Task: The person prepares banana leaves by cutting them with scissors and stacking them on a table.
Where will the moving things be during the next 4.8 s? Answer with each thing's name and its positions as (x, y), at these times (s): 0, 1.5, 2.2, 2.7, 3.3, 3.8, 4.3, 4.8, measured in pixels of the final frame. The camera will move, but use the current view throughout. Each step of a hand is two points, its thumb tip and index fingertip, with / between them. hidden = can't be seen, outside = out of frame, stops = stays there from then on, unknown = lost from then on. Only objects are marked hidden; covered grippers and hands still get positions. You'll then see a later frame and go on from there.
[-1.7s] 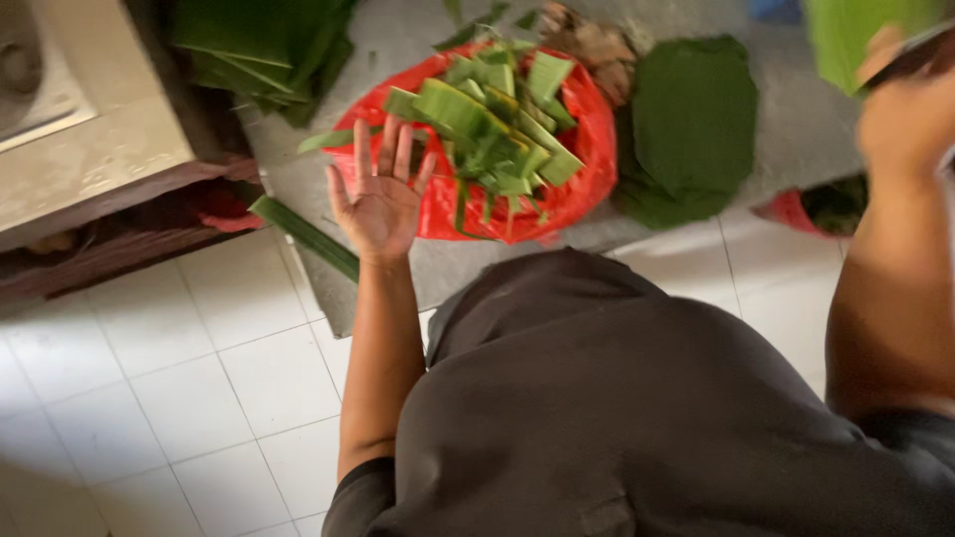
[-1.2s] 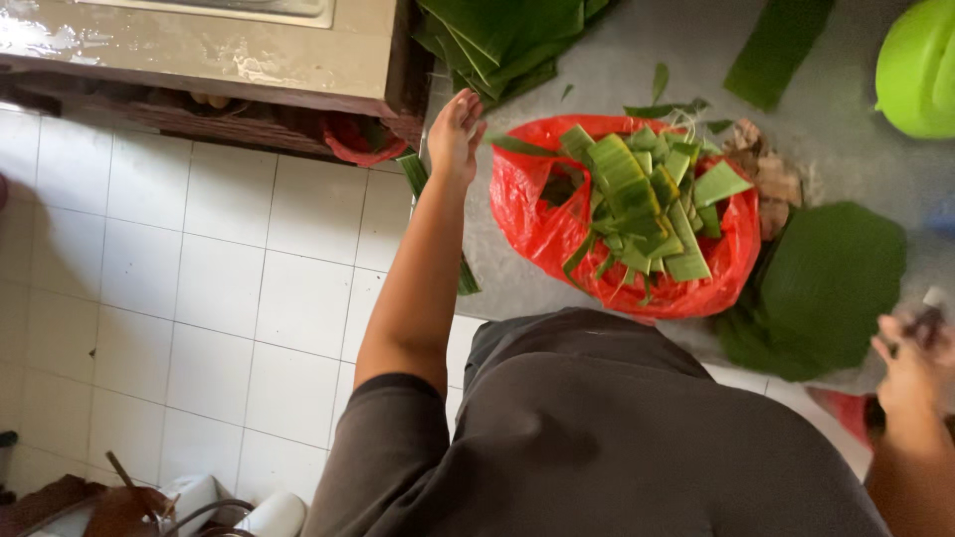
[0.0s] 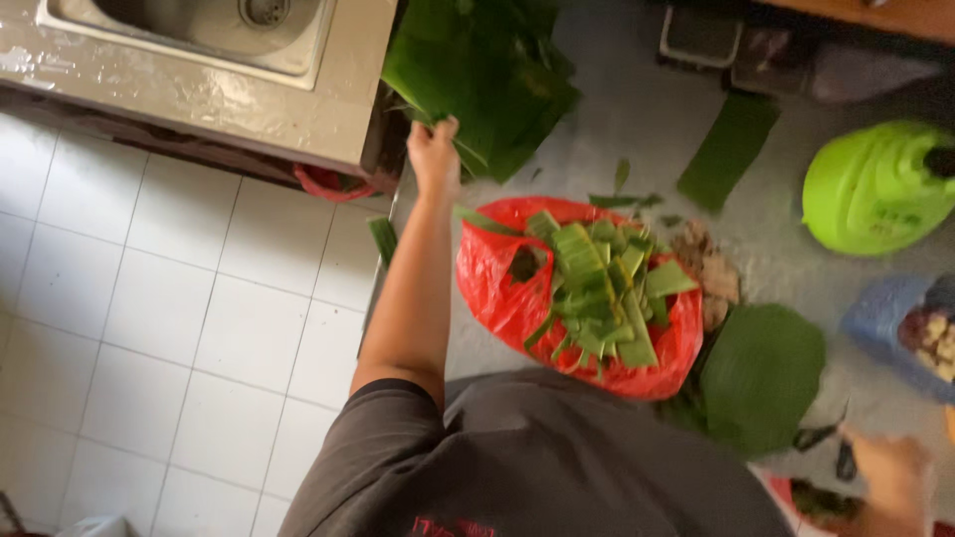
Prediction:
bunch of light green banana leaf sheets: (463, 67) (412, 275) (406, 264) (402, 285) (550, 313) (572, 292) (617, 285) (629, 288)
left hand: (449, 116)/(444, 103) (450, 371)/(445, 383) (468, 322)/(429, 277) (371, 339)/(383, 304) (486, 338)/(501, 315) (512, 292)/(511, 284) (466, 327)/(425, 264) (458, 309)/(424, 262)
right hand: (830, 405)/(864, 420) (660, 381)/(677, 359) (665, 379)/(680, 364) (640, 368)/(652, 347) (587, 336)/(591, 314) (598, 321)/(609, 307) (644, 319)/(649, 302) (654, 323)/(660, 305)

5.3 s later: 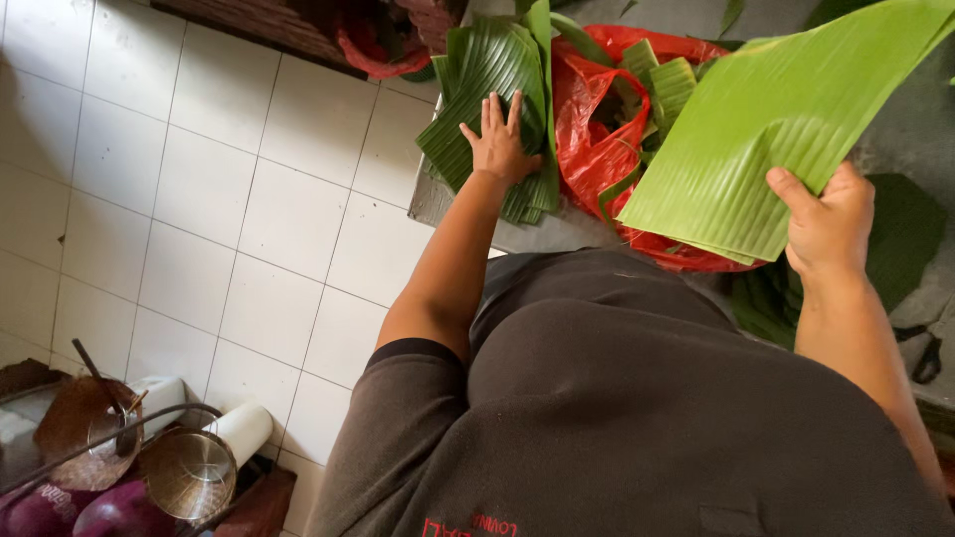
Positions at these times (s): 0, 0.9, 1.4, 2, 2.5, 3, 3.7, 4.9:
bunch of light green banana leaf sheets: (768, 134) (793, 125) (699, 52) (711, 59) (665, 143) (696, 100) (708, 92) (753, 54)
glossy dark green banana leaf sheets: (485, 97) (494, 41) (818, 2) (820, 39) (715, 135) (810, 79) (847, 68) hidden
left hand: (544, 163)/(517, 89) (457, 46)/(449, 29) outside (629, 91)/(640, 31) (610, 159)/(619, 119) (536, 42)/(622, 50) (642, 72)/outside outside
right hand: (775, 172)/(787, 150) (779, 189)/(786, 176) (780, 103)/(791, 69) (768, 90)/(831, 35) (692, 173)/(698, 158) (737, 157)/(745, 114) (732, 148)/(750, 118) (906, 94)/(953, 40)

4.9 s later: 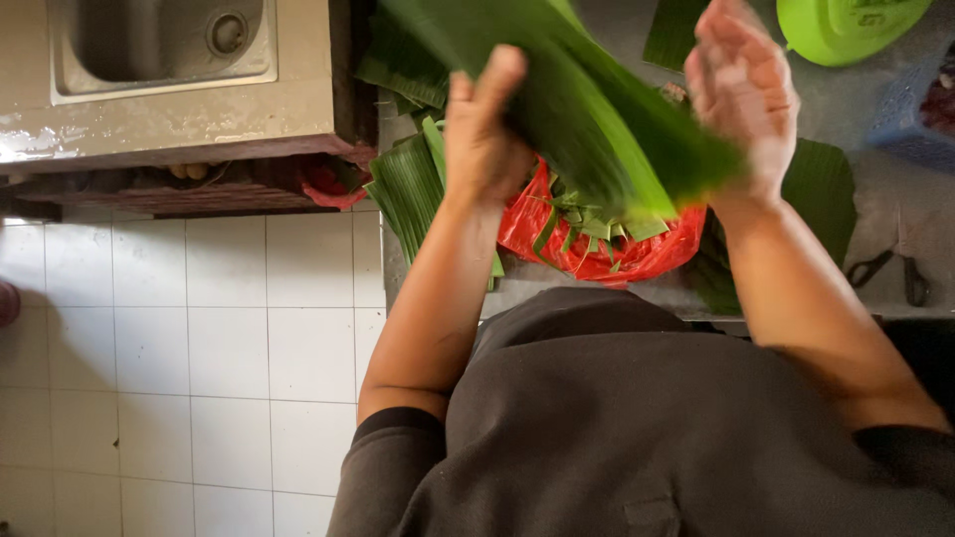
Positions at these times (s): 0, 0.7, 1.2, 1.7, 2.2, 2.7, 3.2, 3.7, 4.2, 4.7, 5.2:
black-handled scissors: (895, 263) (895, 263) (895, 263) (875, 276) (878, 265) (657, 270) (629, 227) (622, 205) (728, 146) (673, 171) (642, 186)
bunch of light green banana leaf sheets: (575, 97) (561, 102) (504, 127) (570, 184) (581, 192) (579, 221) (585, 225) (596, 236) (515, 125) (516, 155) (535, 193)
left hand: (520, 72)/(513, 43) (542, 108)/(526, 86) (489, 122)/(491, 117) (545, 200)/(558, 187) (581, 243)/(591, 236) (575, 251)/(591, 244) (579, 262)/(594, 254) (582, 256)/(594, 248) (477, 118)/(470, 95) (518, 165)/(509, 131) (539, 212)/(533, 164)
right hand: (689, 91)/(705, 38) (700, 153)/(687, 77) (666, 202)/(682, 159) (862, 267)/(889, 253) (838, 295)/(837, 279) (667, 277)/(653, 290) (631, 231)/(629, 252) (615, 192)/(613, 213) (736, 164)/(673, 151) (690, 221)/(676, 168) (685, 228)/(682, 195)

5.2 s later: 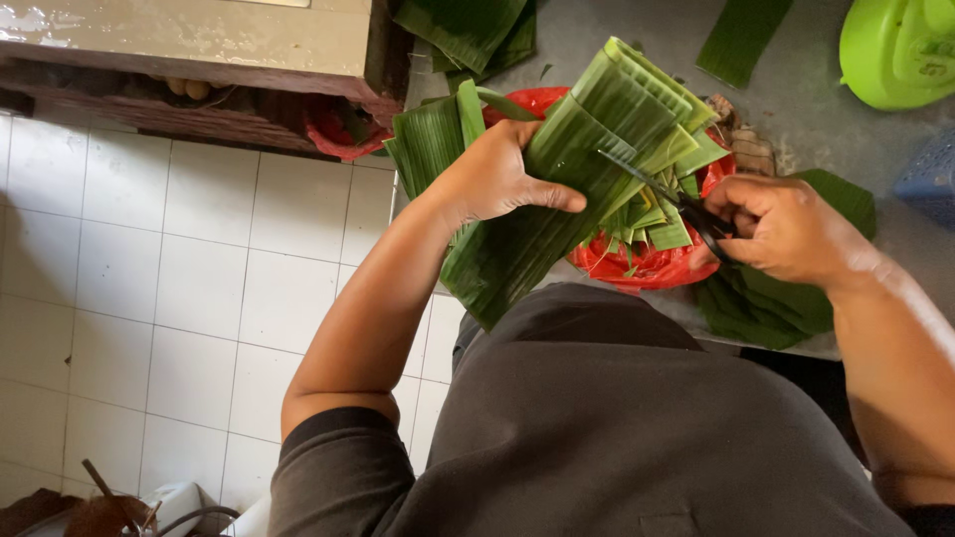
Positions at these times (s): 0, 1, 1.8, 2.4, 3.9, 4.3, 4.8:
black-handled scissors: (679, 201) (653, 238) (634, 269) (760, 150) (683, 208) (658, 219) (687, 222)
bunch of light green banana leaf sheets: (575, 186) (566, 232) (555, 262) (649, 169) (569, 191) (541, 213) (604, 232)
left hand: (577, 208)/(576, 157) (596, 220)/(590, 190) (584, 227)/(583, 224) (632, 273)/(673, 262) (602, 168)/(603, 139) (573, 190)/(525, 181) (635, 208)/(625, 165)
right hand: (709, 251)/(712, 218) (651, 266)/(664, 253) (627, 277)/(637, 277) (695, 191)/(659, 154) (714, 245)/(693, 220) (679, 246)/(687, 227) (698, 244)/(698, 236)

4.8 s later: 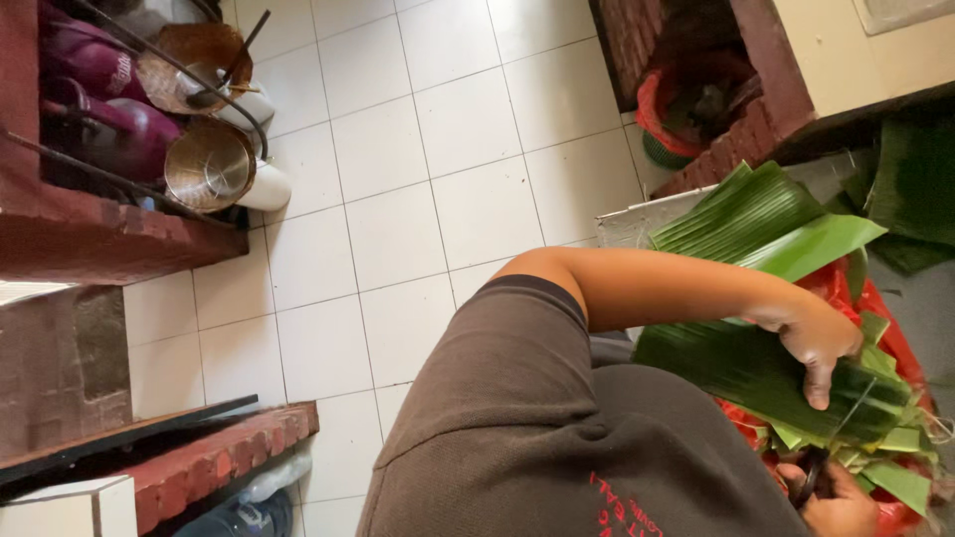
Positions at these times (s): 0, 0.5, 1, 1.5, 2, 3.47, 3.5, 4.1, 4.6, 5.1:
black-handled scissors: (824, 452) (838, 457) (840, 465) outside outside outside outside outside outside outside
bunch of light green banana leaf sheets: (761, 380) (778, 387) (772, 391) (835, 330) (852, 349) (861, 383) (857, 374) (849, 361) (821, 359) (826, 323)
left hand: (820, 403)/(845, 367) (830, 421)/(869, 391) (826, 427)/(868, 397) (932, 311)/(899, 272) (933, 347)/(936, 323) (920, 352)/(920, 350) (922, 348)/(919, 342) (914, 360)/(931, 344) (883, 362)/(902, 347) (907, 280)/(918, 303)
right hand: (789, 463)/(794, 458) (810, 474)/(811, 463) (808, 471)/(810, 471) (838, 434)/(852, 408) (838, 443)/(849, 440) (864, 430)/(902, 418) (861, 434)/(893, 421) (800, 441)/(822, 457) (802, 435)/(799, 439) (771, 410)/(748, 403)

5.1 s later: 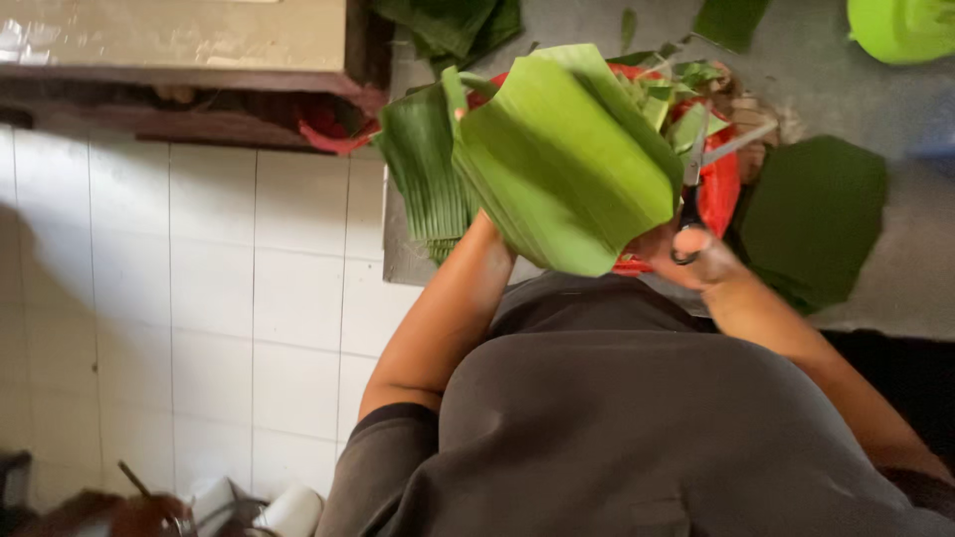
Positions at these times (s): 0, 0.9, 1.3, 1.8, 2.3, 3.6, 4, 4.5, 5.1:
black-handled scissors: (694, 179) outside (877, 256) (922, 289) (889, 294) stops
bunch of light green banana leaf sheets: (567, 161) outside (841, 224) stops
bunch of ribbed banana leaf sheets: (425, 167) (425, 167) (425, 167) (425, 167) (448, 162) (421, 147) (659, 221) (641, 130) (619, 122)
left hand: (529, 111)/(577, 90) (473, 140)/(516, 113) (433, 156)/(470, 131) (375, 164)/(380, 144) (443, 194)/(392, 186) (405, 171)/(398, 146) (556, 177)/(555, 143) (507, 105)/(540, 90) (590, 88)/(575, 55)
right hand: (644, 225)/(632, 237) (913, 274)/(935, 268) (776, 286)/(820, 264) (842, 254)/(899, 246) (828, 251)/(860, 228) (748, 202)/(715, 203) (740, 123)/(693, 120) (747, 95)/(746, 41) (693, 139)/(679, 84)

